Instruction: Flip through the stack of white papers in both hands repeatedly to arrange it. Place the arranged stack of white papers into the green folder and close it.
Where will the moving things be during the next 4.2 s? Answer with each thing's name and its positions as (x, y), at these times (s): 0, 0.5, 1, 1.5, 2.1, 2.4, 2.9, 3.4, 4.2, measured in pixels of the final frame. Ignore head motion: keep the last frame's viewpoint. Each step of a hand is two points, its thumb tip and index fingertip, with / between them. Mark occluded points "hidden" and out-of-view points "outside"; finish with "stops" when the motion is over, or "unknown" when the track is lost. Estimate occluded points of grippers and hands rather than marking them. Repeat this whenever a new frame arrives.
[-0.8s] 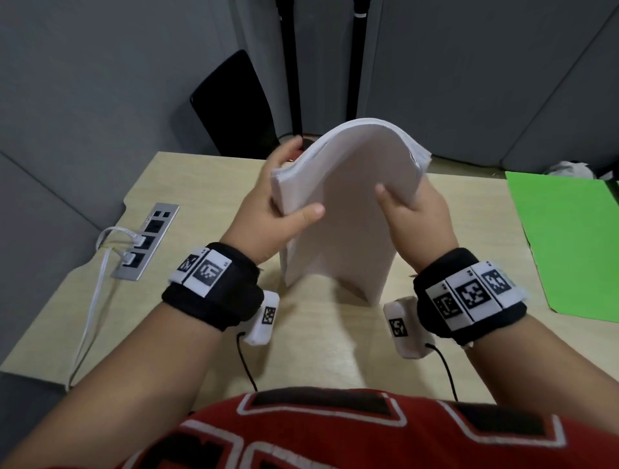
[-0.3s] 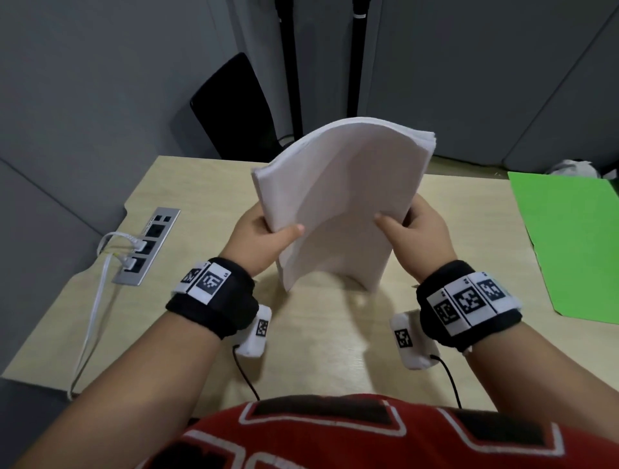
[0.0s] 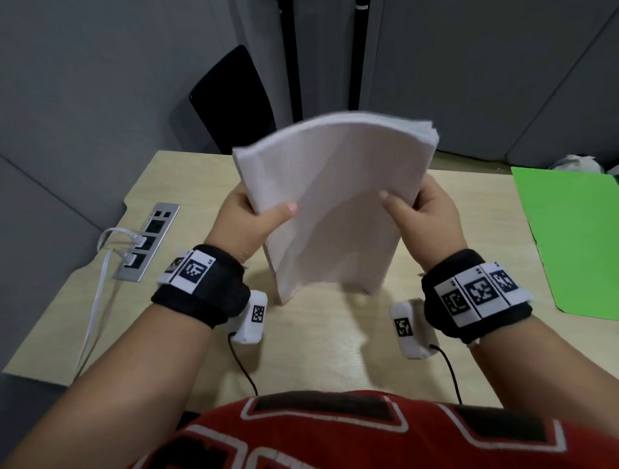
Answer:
stack of white papers: (336, 201) (341, 210) (345, 195) (349, 201) (347, 205) (352, 221) (384, 234) (424, 238) (365, 238)
green folder: (578, 239) (578, 239) (578, 239) (578, 239) (578, 239) (578, 239) (578, 239) outside (461, 264)
left hand: (293, 202)/(287, 191) (293, 255)/(290, 258) (306, 246)/(299, 235) (299, 156)/(307, 119) (310, 236)/(305, 234) (315, 238)/(312, 227) (343, 238)/(343, 224) (391, 240)/(390, 232) (335, 239)/(334, 234)
right hand: (386, 194)/(386, 184) (373, 274)/(378, 283) (373, 270)/(376, 265) (403, 156)/(401, 117) (384, 226)/(377, 223) (426, 207)/(419, 223) (469, 225)/(458, 244) (510, 288)/(542, 275) (430, 287)/(442, 271)

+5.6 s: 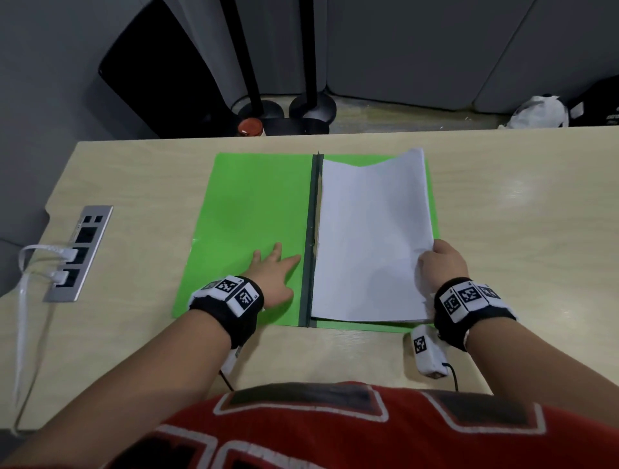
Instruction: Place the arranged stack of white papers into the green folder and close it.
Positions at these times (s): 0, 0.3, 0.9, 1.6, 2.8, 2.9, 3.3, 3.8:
green folder: (308, 240) (306, 239) (309, 241) (307, 237) (366, 231) (355, 230) (263, 229) (263, 229)
left hand: (286, 293)/(299, 253) (270, 265)/(269, 242) (216, 231)/(200, 245) (221, 167)/(212, 174) (331, 294)/(317, 264) (321, 294)/(307, 262) (243, 293)/(226, 260) (190, 287)/(178, 256)
right hand: (429, 258)/(416, 251) (429, 254)/(419, 248) (429, 254)/(425, 250) (435, 250)/(443, 244) (404, 287)/(428, 253) (392, 285)/(416, 251) (309, 282)/(329, 243) (263, 281)/(277, 245)

